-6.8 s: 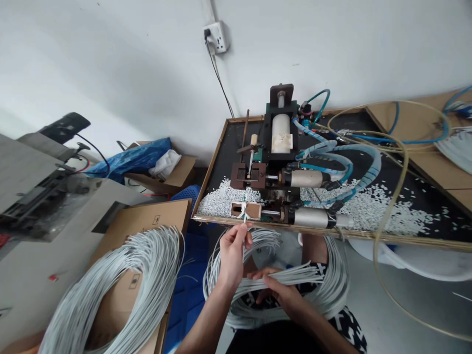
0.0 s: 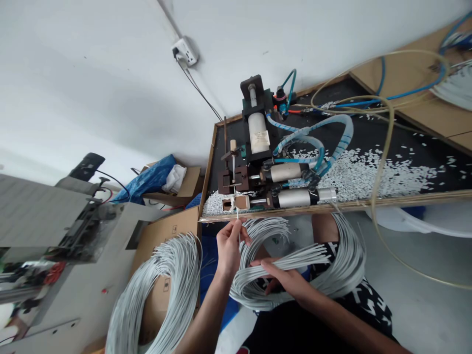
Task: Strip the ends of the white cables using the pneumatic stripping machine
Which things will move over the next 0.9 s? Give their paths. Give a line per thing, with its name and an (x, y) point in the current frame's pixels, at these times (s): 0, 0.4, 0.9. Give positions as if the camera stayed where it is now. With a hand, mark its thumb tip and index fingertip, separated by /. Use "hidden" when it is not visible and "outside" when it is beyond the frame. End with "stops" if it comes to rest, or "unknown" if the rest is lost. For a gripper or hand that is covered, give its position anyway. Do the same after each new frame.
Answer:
bundle of white cables: (286, 263) (291, 268) (288, 276)
left hand: (243, 218)/(247, 221) (242, 220)/(247, 221) (260, 260)/(264, 242)
right hand: (261, 260)/(251, 264) (261, 268)/(250, 270) (250, 288)/(252, 297)

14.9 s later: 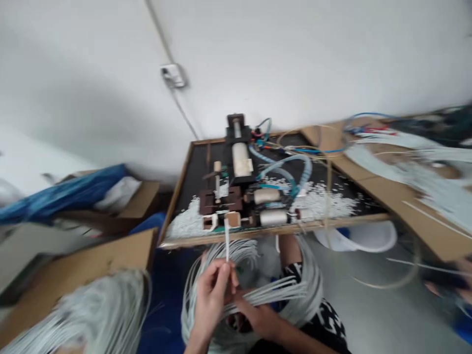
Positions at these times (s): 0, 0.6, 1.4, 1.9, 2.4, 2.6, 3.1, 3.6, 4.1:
bundle of white cables: (267, 294) (266, 299) (265, 298) (266, 296) (277, 296) (276, 295) (264, 300) (266, 301) (269, 300)
single white cable: (227, 246) (217, 236) (217, 237) (242, 255) hidden hidden hidden hidden hidden
single white cable: hidden hidden hidden hidden hidden (270, 276) (216, 237) (219, 231) (218, 229)
left hand: (228, 263)/(233, 272) (220, 241)/(224, 245) (219, 240)/(223, 245) (233, 268)/(237, 257) (268, 298)/(275, 293) (262, 286)/(266, 291) (220, 249)/(219, 258) (223, 236)/(221, 244) (223, 233)/(222, 241)
right hand: (230, 295)/(219, 318) (237, 297)/(222, 314) (237, 295)/(223, 311) (231, 298)/(221, 320) (235, 321)/(229, 332) (235, 316)/(223, 332) (233, 298)/(220, 317) (240, 296)/(226, 308) (244, 294)/(230, 305)

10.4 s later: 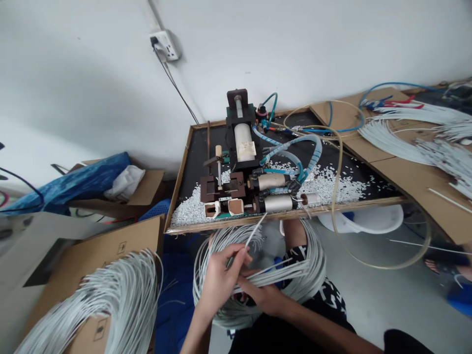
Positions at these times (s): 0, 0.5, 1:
single white cable: (252, 235) (222, 222) (220, 221)
left hand: (246, 250)/(251, 259) (215, 243)/(222, 246) (219, 235)/(224, 240)

